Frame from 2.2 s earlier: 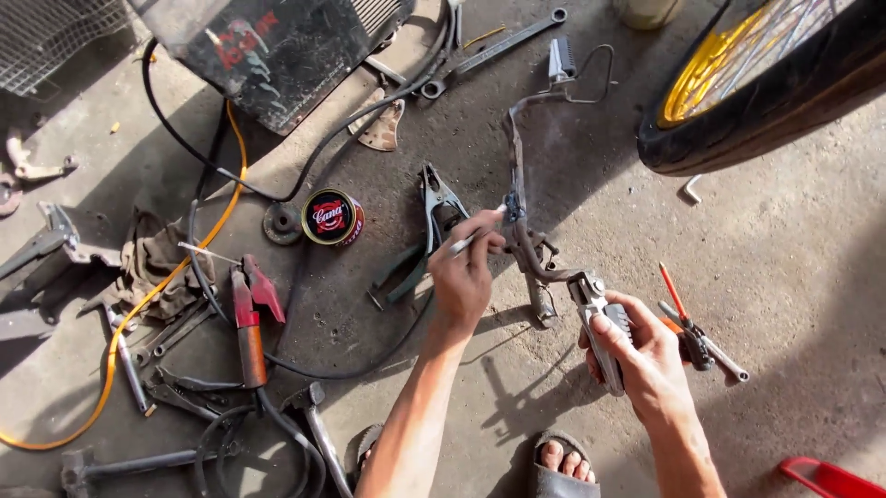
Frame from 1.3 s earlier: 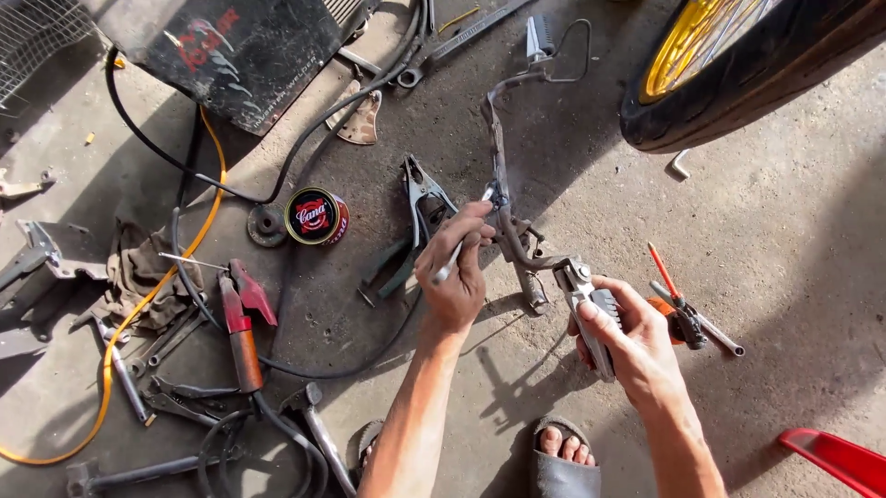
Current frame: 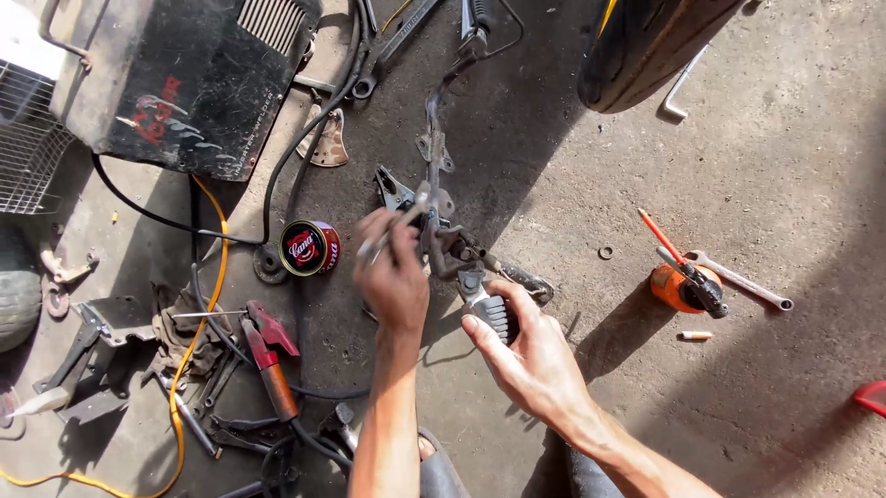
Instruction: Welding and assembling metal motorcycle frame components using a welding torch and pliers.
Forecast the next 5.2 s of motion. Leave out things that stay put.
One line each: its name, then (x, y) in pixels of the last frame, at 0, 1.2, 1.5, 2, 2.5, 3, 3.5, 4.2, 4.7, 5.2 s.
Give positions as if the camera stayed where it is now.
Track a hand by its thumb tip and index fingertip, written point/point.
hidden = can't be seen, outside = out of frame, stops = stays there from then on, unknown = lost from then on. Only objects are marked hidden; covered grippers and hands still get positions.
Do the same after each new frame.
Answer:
metal motorcycle footrest bar with kickstand: (435, 194) (446, 178) (448, 191) (447, 194) (442, 193) (445, 193) (452, 221) (451, 205) (480, 202) (490, 202)
small silver combination wrench: (395, 228) (430, 217) (408, 211) (391, 222) (393, 232) (397, 222) (411, 324) (426, 428) stops
red welding electrode holder: (269, 356) (269, 356) (269, 356) (269, 356) (269, 356) (269, 356) (269, 356) (254, 364) (304, 364) (426, 347)
left hand: (401, 228)/(410, 222) (446, 212)/(443, 206) (431, 197)/(430, 198) (399, 212)/(405, 210) (398, 217)/(404, 213) (411, 213)/(417, 213) (395, 424)/(391, 440) (260, 389)/(272, 385) (319, 432)/(337, 382) (458, 403)/(429, 363)
right hand: (467, 323)/(479, 298) (452, 323)/(468, 293) (449, 330)/(458, 293) (451, 327)/(459, 289) (443, 326)/(453, 290) (439, 328)/(451, 290) (563, 299)/(557, 265) (559, 331)/(574, 286) (584, 335)/(597, 308) (599, 336)/(608, 305)

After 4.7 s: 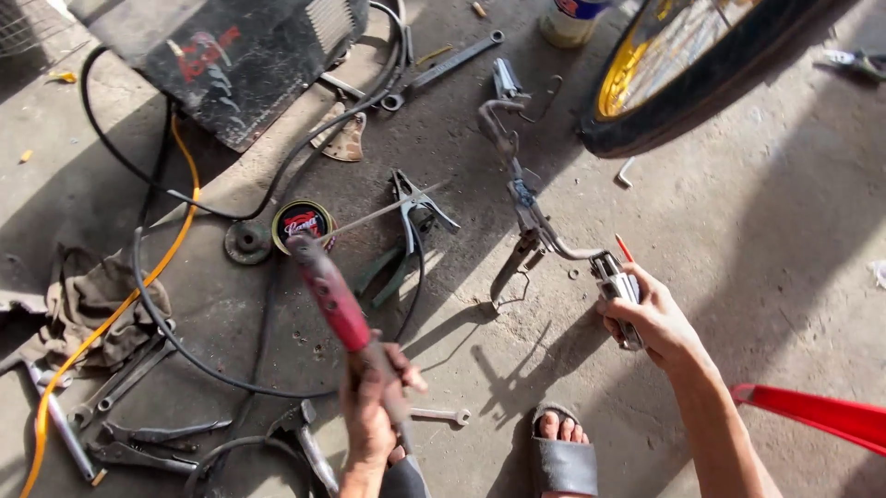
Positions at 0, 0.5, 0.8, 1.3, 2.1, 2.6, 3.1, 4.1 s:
red welding electrode holder: (346, 315) (466, 313) (473, 312) (471, 313) (470, 311) (476, 312) (481, 315) (484, 307)
left hand: (378, 372)/(378, 337) (500, 358)/(467, 327) (503, 355)/(488, 340) (502, 357)/(472, 328) (494, 357)/(466, 332) (503, 357)/(466, 329) stops

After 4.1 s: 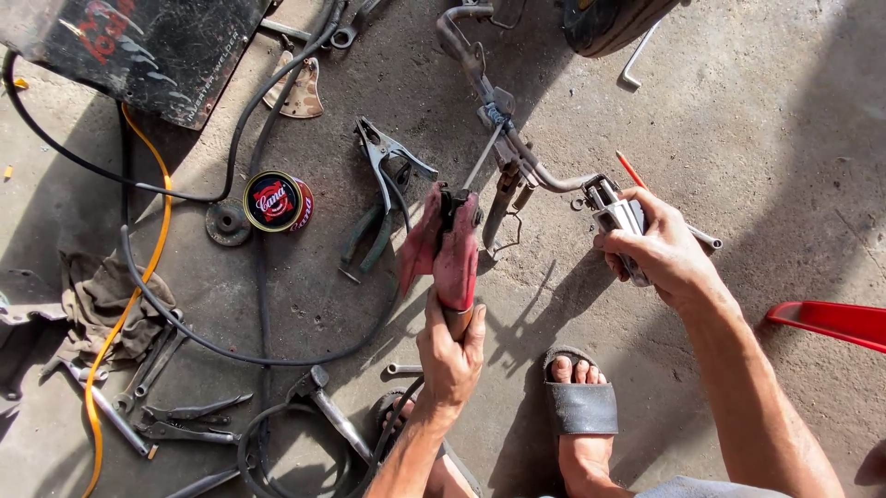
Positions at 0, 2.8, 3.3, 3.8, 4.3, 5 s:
metal motorcycle footrest bar with kickstand: (497, 118) hidden hidden hidden (496, 179) (479, 184)
red welding electrode holder: (451, 263) (243, 448) (217, 425) stops
longer silver combination wrench: (162, 362) (162, 362) (162, 362) (129, 341) (328, 296) (387, 200)
left hand: (483, 316)/(443, 291) (410, 417)/(404, 401) (211, 354)/(182, 340) (172, 320)/(166, 314) (319, 316)/(327, 302) (413, 212)/(415, 194)

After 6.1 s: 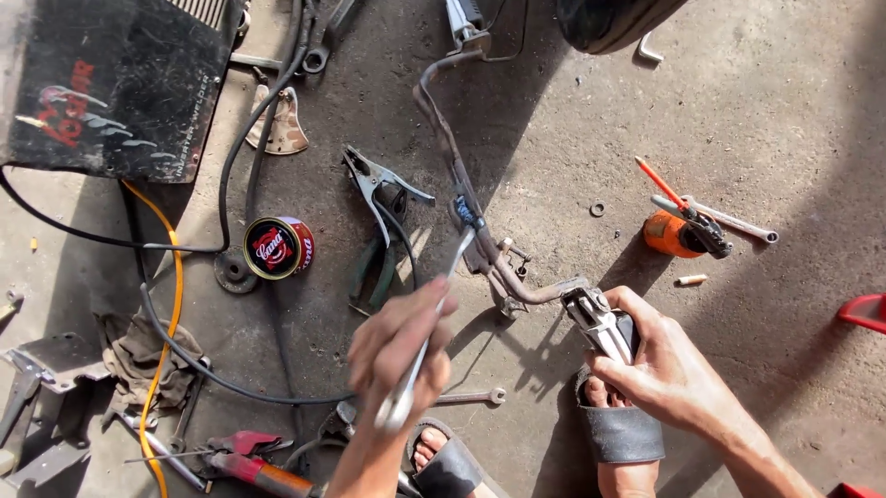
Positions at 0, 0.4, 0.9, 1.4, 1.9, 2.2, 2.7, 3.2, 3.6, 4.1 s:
longer silver combination wrench: (426, 329) (452, 281) (435, 318) (417, 301) (445, 278) (447, 279) (417, 323) (410, 294) (416, 330) (430, 291)
left hand: (453, 331)/(435, 307) (464, 285)/(455, 274) (453, 330)/(442, 299) (440, 317)/(438, 292) (455, 292)/(453, 273) (456, 299)/(455, 271) (428, 327)/(431, 297) (428, 298)/(440, 277) (433, 311)/(436, 278) (456, 304)/(458, 279)

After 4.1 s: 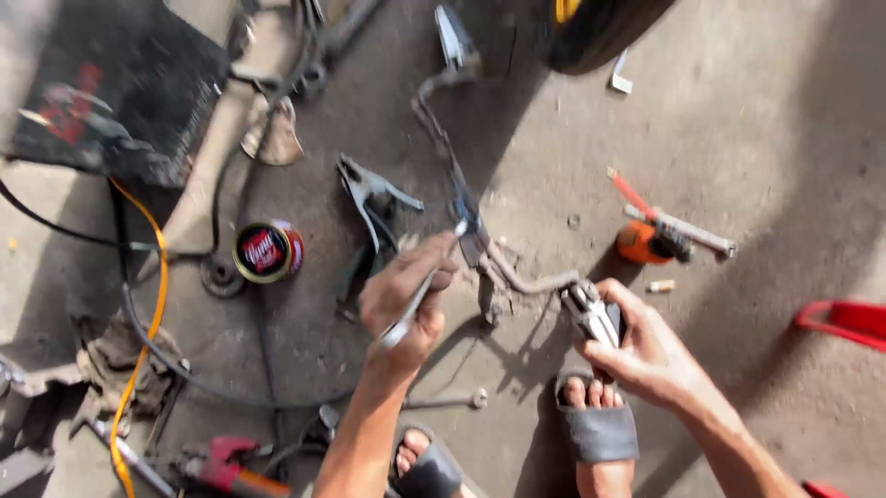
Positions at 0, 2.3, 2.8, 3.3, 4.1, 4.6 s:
metal motorcycle footrest bar with kickstand: (468, 217) hidden hidden (509, 215) (456, 230) (462, 228)
longer silver combination wrench: (422, 286) (412, 326) stops
silver welding ground clamp: (368, 190) (368, 190) (368, 190) (368, 190) (331, 208) (100, 299)

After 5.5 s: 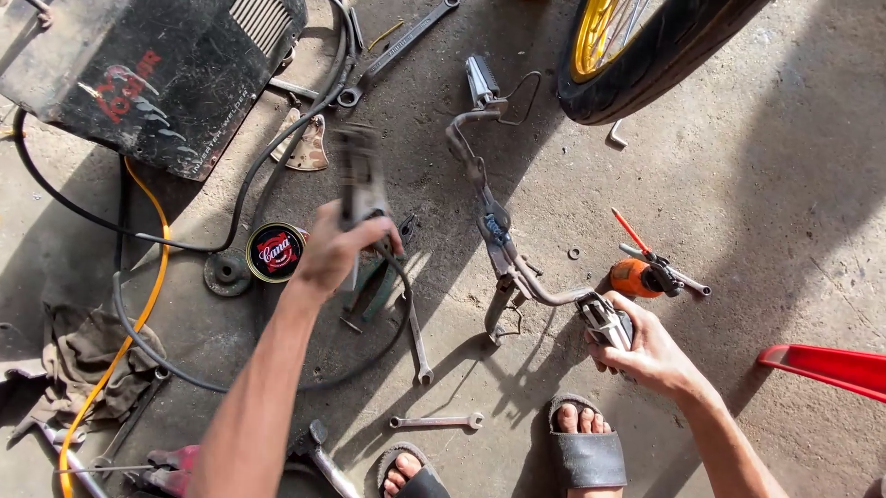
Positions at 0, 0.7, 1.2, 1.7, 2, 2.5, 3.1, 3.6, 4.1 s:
metal motorcycle footrest bar with kickstand: (496, 231) (502, 241) (514, 235) (502, 236) (494, 237) stops
red welding electrode holder: (172, 473) (172, 473) (172, 473) (199, 488) (191, 477) (387, 395) (444, 391) (451, 390) (453, 384)
silver welding ground clamp: (363, 187) (457, 214) (438, 230) stops
left hand: (391, 229)/(391, 234) (454, 242)/(443, 237) (339, 296)/(323, 274) outside/(251, 493) outside/(233, 480) (429, 442)/(430, 419) (478, 426)/(445, 396) (484, 422)/(451, 391) (484, 415)/(450, 382)
right hand: (586, 353)/(589, 328) (601, 358)/(600, 326) (605, 350)/(607, 319) unknown

